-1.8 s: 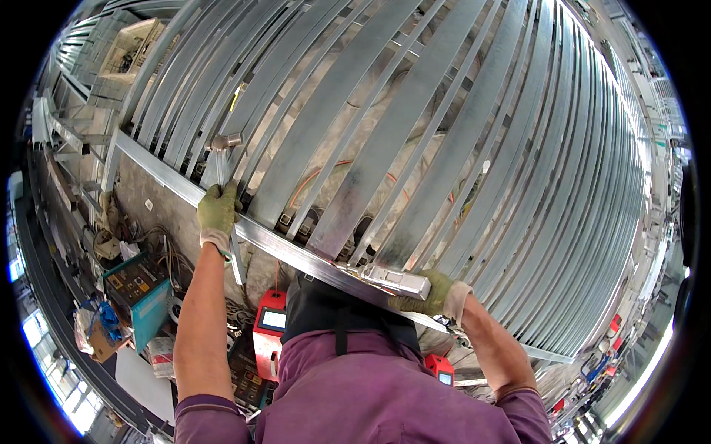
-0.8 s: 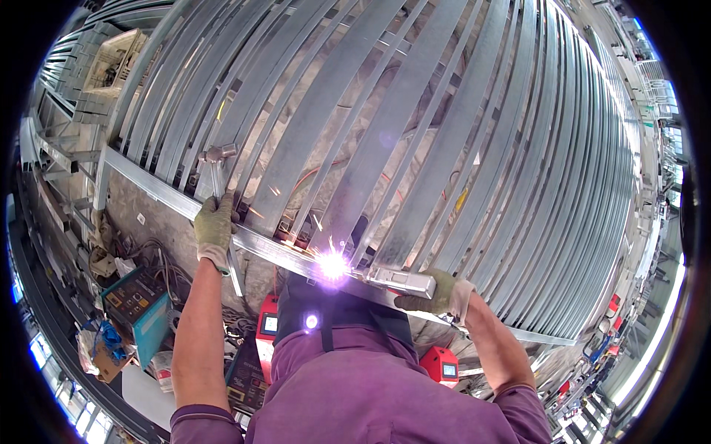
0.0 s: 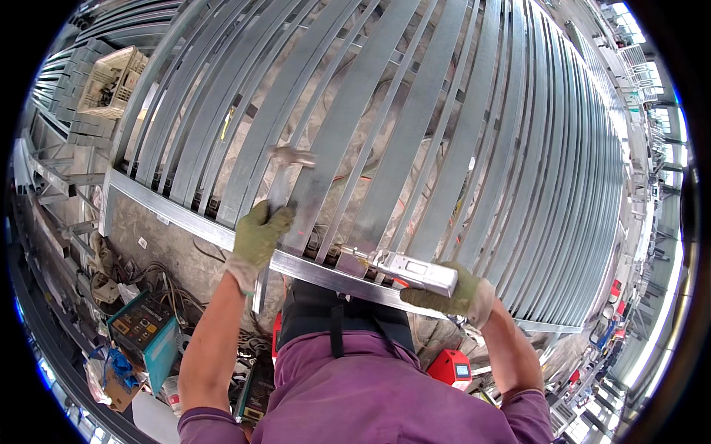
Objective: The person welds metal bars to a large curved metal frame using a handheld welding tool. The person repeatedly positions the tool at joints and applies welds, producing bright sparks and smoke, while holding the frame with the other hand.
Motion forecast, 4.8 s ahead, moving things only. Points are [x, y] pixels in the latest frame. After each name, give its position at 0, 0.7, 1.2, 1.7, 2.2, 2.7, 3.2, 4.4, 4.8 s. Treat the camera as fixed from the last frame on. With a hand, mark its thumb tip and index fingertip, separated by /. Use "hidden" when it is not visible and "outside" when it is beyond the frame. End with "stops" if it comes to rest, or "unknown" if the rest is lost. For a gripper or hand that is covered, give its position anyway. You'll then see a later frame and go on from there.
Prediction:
metal hammer: [279, 189] [342, 192] [341, 190] [339, 190] [340, 190] [340, 190] [340, 188] [294, 174] [295, 170]
silver handheld welding gun: [412, 270] [386, 274] [381, 272] [382, 270] [384, 273] [386, 273] [391, 277] [379, 262] [341, 249]
left hand: [286, 211]/[286, 216] [342, 209]/[334, 207] [339, 208]/[331, 203] [338, 209]/[329, 200] [337, 206]/[331, 203] [337, 208]/[330, 202] [338, 207]/[332, 206] [296, 194]/[290, 195] [295, 192]/[291, 198]
right hand: [406, 301]/[405, 282] [383, 299]/[382, 279] [385, 299]/[384, 282] [386, 298]/[384, 284] [387, 300]/[387, 280] [388, 301]/[394, 279] [391, 303]/[394, 283] [374, 291]/[377, 273] [340, 278]/[341, 260]

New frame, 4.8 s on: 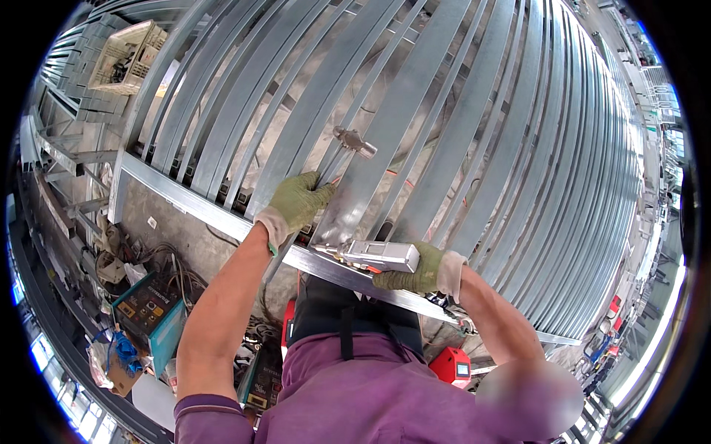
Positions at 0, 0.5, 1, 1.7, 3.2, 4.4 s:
silver handheld welding gun: [379, 255] [377, 257] [377, 259] [381, 261] [384, 263] [391, 266]
right hand: [377, 287]/[376, 265] [379, 288]/[375, 262] [379, 290]/[378, 264] [381, 292]/[382, 268] [386, 293]/[388, 268] [392, 295]/[391, 273]

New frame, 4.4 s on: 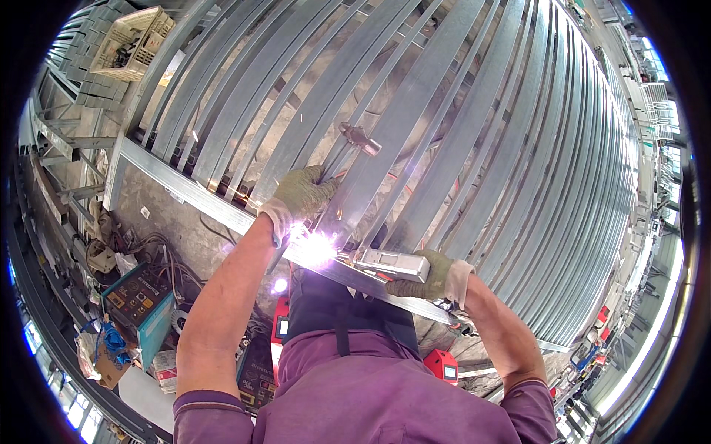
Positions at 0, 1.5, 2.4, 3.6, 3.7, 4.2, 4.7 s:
metal hammer: [333, 163] [333, 163] [333, 162] [256, 180] [238, 186] [309, 162] [319, 160]
silver handheld welding gun: [390, 264] [396, 268] [401, 270] [409, 276] [409, 276] [391, 281] [371, 264]
left hand: [336, 185]/[327, 186] [334, 182]/[328, 182] [335, 182]/[326, 185] [265, 202]/[267, 207] [250, 207]/[253, 212] [309, 184]/[299, 178] [315, 180]/[311, 183]
right hand: [391, 293]/[389, 271] [397, 298]/[401, 277] [402, 297]/[405, 278] [409, 304]/[407, 283] [407, 304]/[405, 283] [388, 301]/[384, 286] [365, 293]/[368, 271]

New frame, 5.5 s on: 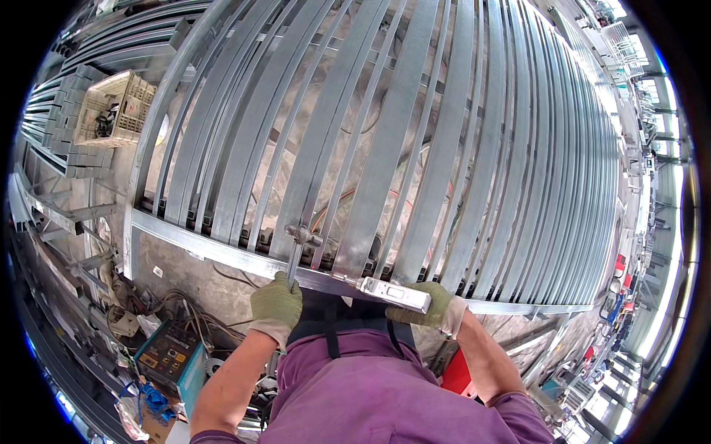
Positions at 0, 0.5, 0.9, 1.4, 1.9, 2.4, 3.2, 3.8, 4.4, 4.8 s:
metal hammer: [294, 263] [292, 258] [274, 238] [227, 219] stops
silver handheld welding gun: [392, 293] [390, 294] [399, 281] [379, 262] [376, 266] [378, 266] [380, 268] [379, 268] [382, 269] [384, 269]
left hand: [294, 282]/[280, 283] [293, 279]/[279, 278] [278, 258]/[266, 258] [237, 232]/[232, 241] [236, 228]/[229, 237] stops
right hand: [393, 313]/[389, 296] [392, 306]/[387, 295] [395, 306]/[391, 288] [384, 291]/[383, 270] [382, 292]/[379, 273] [384, 292]/[381, 274] [386, 293]/[384, 274] [382, 296]/[385, 271] [386, 293]/[386, 275] [389, 292]/[390, 274]

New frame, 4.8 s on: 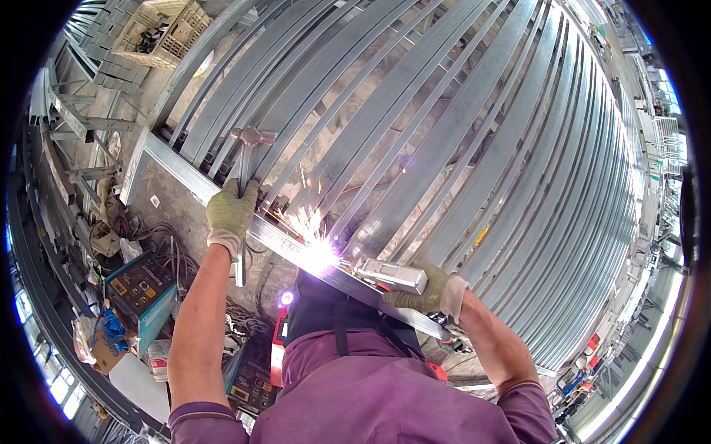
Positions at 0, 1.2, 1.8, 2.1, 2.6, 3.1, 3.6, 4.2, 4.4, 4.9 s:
metal hammer: [244, 169] [300, 178] [284, 165] [260, 145] [209, 164] stops
silver handheld welding gun: [390, 275] [384, 292] [382, 290] [355, 248] [345, 247] stops
left hand: [254, 182]/[242, 192] [296, 194]/[282, 194] [280, 186]/[268, 184] [262, 166]/[255, 175] [218, 177]/[218, 188] stops
right hand: [388, 300]/[392, 281] [374, 318]/[377, 299] [374, 311]/[375, 296] [347, 280]/[355, 257] [339, 277]/[344, 256] [341, 280]/[349, 259] stops

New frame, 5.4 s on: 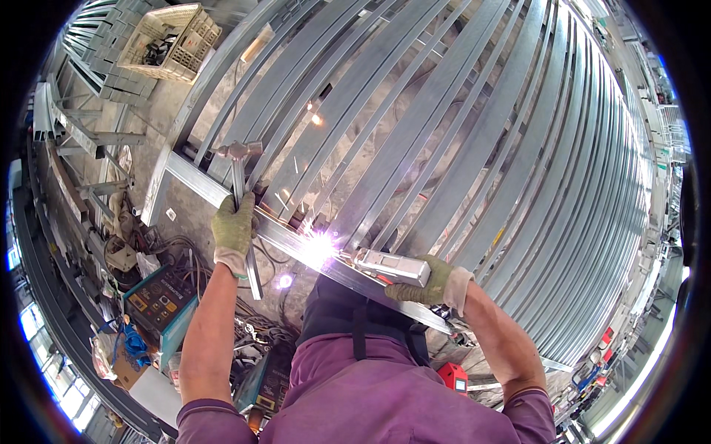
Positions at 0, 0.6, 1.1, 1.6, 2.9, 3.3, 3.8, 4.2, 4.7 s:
silver handheld welding gun: [390, 266] [393, 268] [395, 268] [398, 270] [403, 273] [406, 274] [408, 276] stops
right hand: [389, 297]/[394, 273] [391, 298]/[393, 273] [395, 299]/[397, 275] [397, 298]/[396, 274] [403, 301]/[403, 279] [405, 303]/[407, 282] [407, 304]/[411, 284] [410, 306]/[412, 284] [412, 306]/[414, 285]

